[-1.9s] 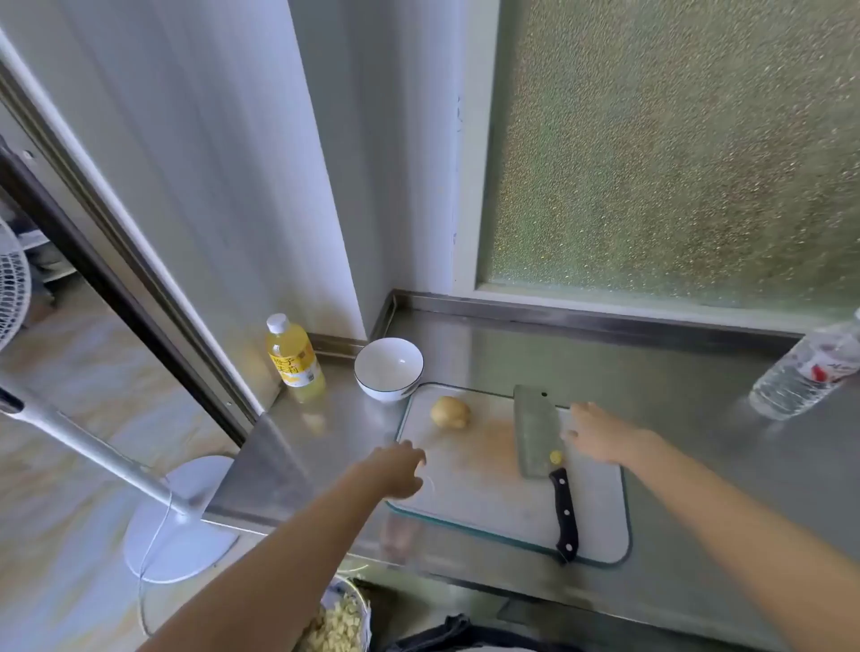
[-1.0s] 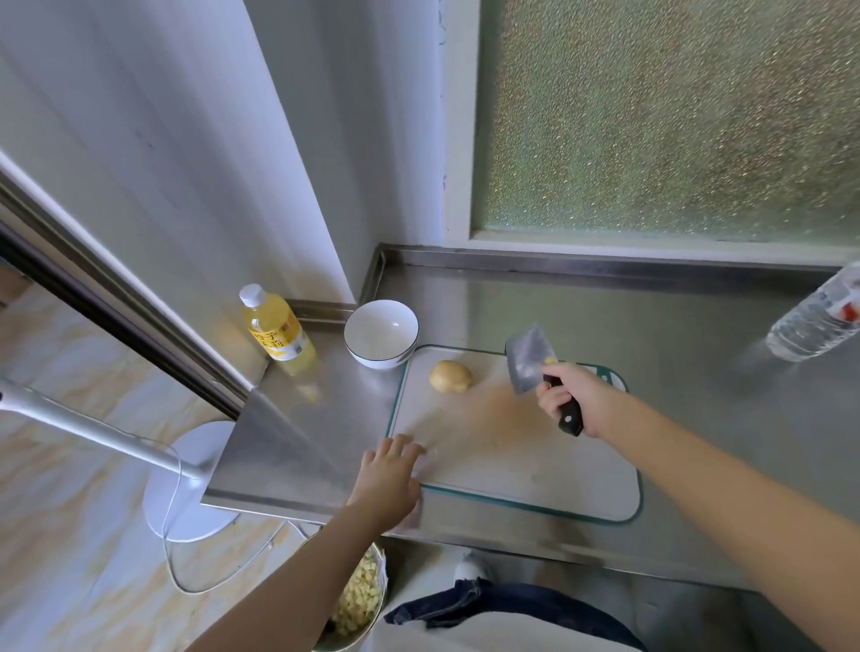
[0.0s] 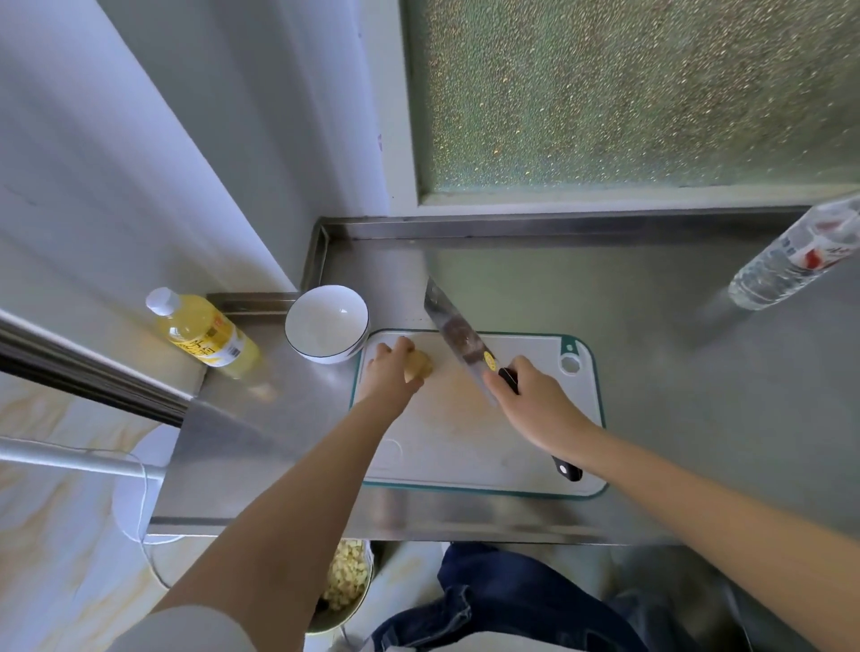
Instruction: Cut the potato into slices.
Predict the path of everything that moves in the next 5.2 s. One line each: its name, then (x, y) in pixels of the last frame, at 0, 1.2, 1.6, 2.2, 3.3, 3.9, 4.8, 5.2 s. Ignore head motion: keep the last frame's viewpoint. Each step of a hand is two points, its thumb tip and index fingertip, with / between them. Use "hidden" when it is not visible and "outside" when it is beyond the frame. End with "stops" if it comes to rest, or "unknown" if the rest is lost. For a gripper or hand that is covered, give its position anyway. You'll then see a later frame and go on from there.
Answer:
black-handled cleaver: (473, 348) (481, 408) (472, 405) (487, 398) (465, 395) (484, 414) (467, 403) (451, 402)
peeled potato: (414, 364) (450, 416) (451, 415) (446, 416) (452, 418) (451, 417) (449, 416) (441, 417)
left hand: (420, 378)/(410, 348) (464, 425)/(440, 400) (466, 427)/(444, 405) (465, 426)/(438, 400) (466, 431)/(443, 404) (468, 429)/(440, 400) (463, 428)/(438, 403) (458, 431)/(432, 404)
right hand: (485, 367)/(504, 390) (504, 434)/(518, 440) (490, 427)/(498, 435) (505, 422)/(516, 432) (480, 419)/(489, 429) (507, 441)/(521, 453) (484, 425)/(489, 438) (465, 425)/(462, 403)

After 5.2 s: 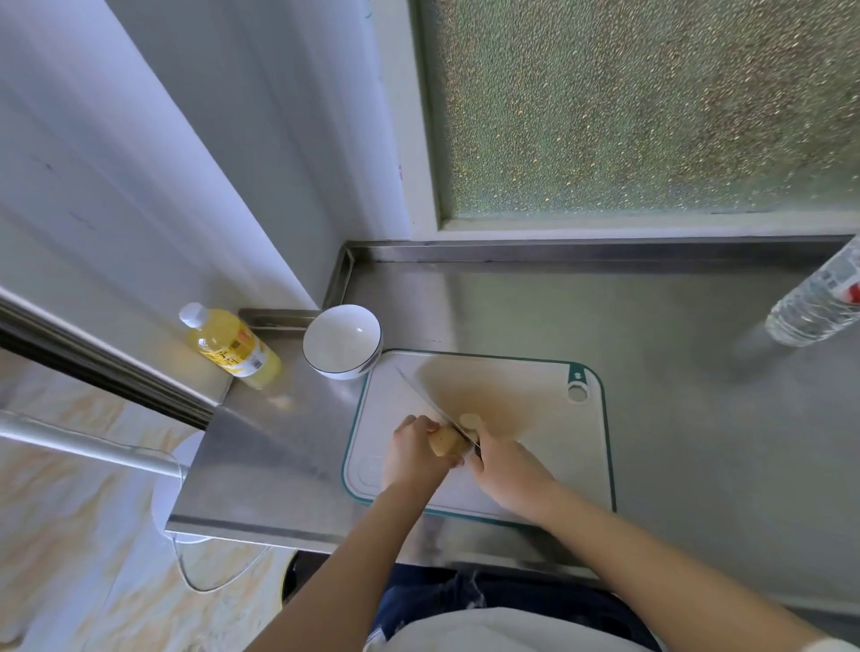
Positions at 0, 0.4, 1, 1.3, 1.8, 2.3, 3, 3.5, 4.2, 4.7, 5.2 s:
black-handled cleaver: (454, 425) (465, 409) (471, 424) (470, 424) (462, 419) (477, 432) (467, 419) (481, 399) (475, 413) (468, 410) (475, 419)
right hand: (467, 449)/(466, 427) (480, 421)/(494, 439) (491, 440)/(506, 457) (487, 438)/(496, 456) (479, 436)/(489, 452) (498, 448)/(511, 472) (483, 436)/(489, 454) (499, 416)/(510, 434) (494, 430)/(509, 445) (484, 422)/(490, 432) (493, 439)/(501, 461)

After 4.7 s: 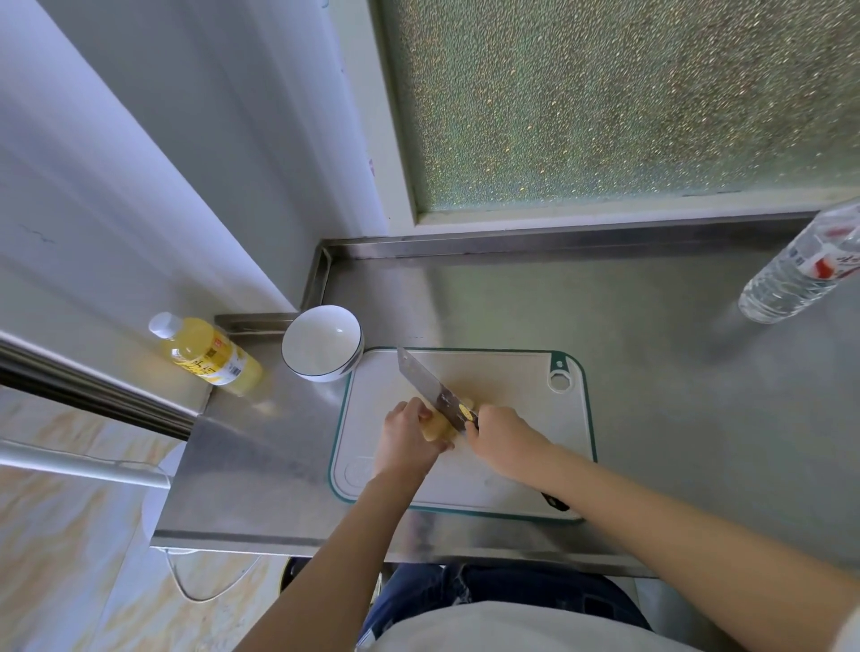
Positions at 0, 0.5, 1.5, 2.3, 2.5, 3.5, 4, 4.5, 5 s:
black-handled cleaver: (451, 406) (459, 415) (445, 406) (454, 398) (453, 405) (440, 404) (472, 427) (444, 410) (441, 407)
right hand: (467, 417)/(474, 426) (477, 434)/(486, 455) (455, 427)/(457, 442) (472, 411)/(487, 425) (472, 418)/(486, 432) (453, 411)/(464, 422) (498, 442)/(515, 465) (460, 425)/(469, 450) (454, 424)/(462, 445)

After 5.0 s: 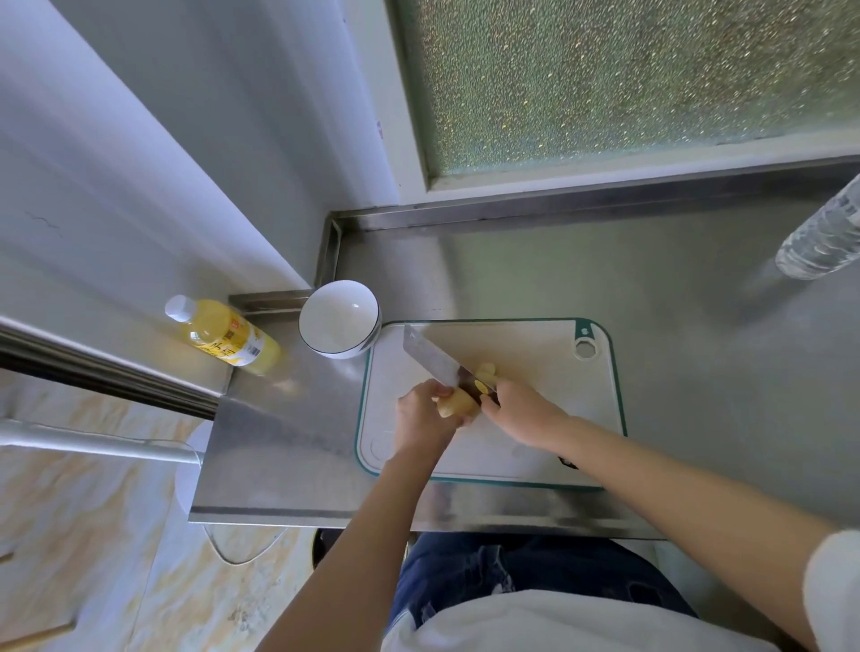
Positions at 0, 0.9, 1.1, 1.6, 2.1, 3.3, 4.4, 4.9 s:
black-handled cleaver: (465, 380) (470, 377) (468, 384) (462, 379) (458, 375) (460, 378) (474, 384) (494, 376)
right hand: (479, 396)/(488, 417) (490, 396)/(502, 412) (492, 401)/(503, 418) (479, 390)/(489, 402) (472, 389)/(481, 405) (474, 397)/(480, 408) (493, 400)/(502, 415) (507, 392)/(512, 404)

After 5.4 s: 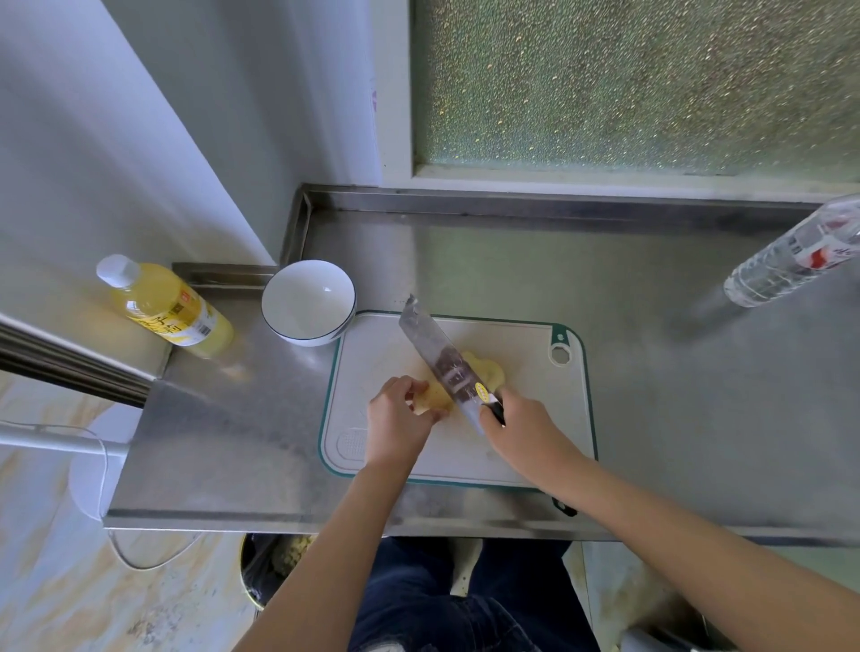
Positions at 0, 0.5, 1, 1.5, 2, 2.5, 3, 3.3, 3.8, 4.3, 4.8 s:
black-handled cleaver: (462, 382) (454, 388) (435, 364) (448, 372) (458, 385) (445, 376) (450, 378) (468, 365) (463, 379) (464, 388) (445, 371)
right hand: (480, 403)/(487, 415) (474, 408)/(482, 415) (453, 384)/(457, 402) (465, 389)/(470, 404) (476, 402)/(495, 421) (460, 402)/(468, 418) (461, 398)/(467, 410) (481, 384)/(486, 391) (480, 394)/(497, 416) (484, 407)/(496, 424) (462, 389)/(475, 411)

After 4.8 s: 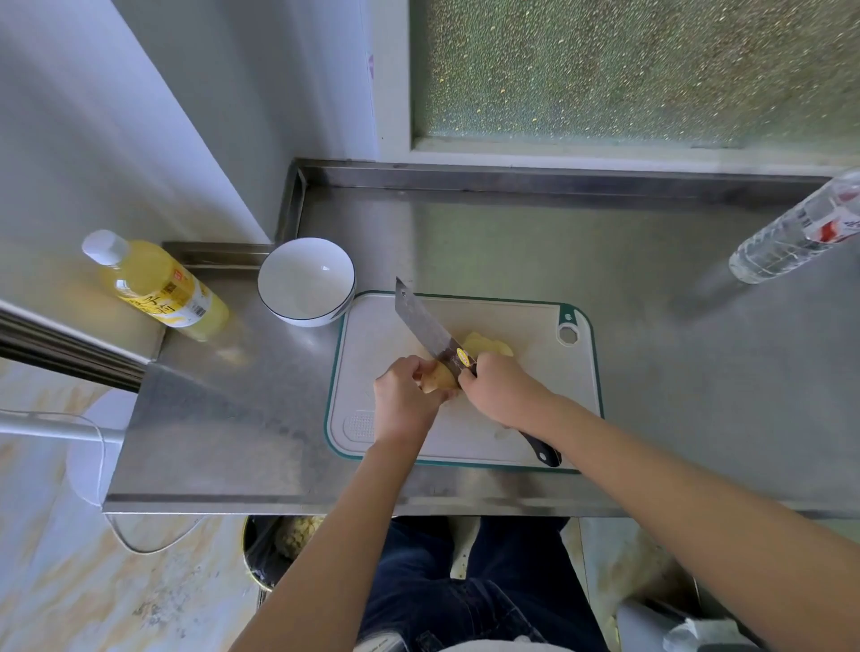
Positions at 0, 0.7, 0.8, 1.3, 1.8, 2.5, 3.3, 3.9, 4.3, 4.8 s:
black-handled cleaver: (449, 350) (471, 375) (470, 373) (457, 366) (462, 364) (482, 353) (476, 362) (462, 350) (456, 344) (479, 373)
right hand: (466, 368)/(480, 390) (483, 392)/(509, 417) (483, 392)/(505, 418) (462, 388)/(477, 406) (471, 389)/(478, 404) (496, 379)/(511, 395) (496, 384)/(499, 397) (475, 367)/(480, 381) (469, 362)/(480, 384) (501, 395)/(519, 420)

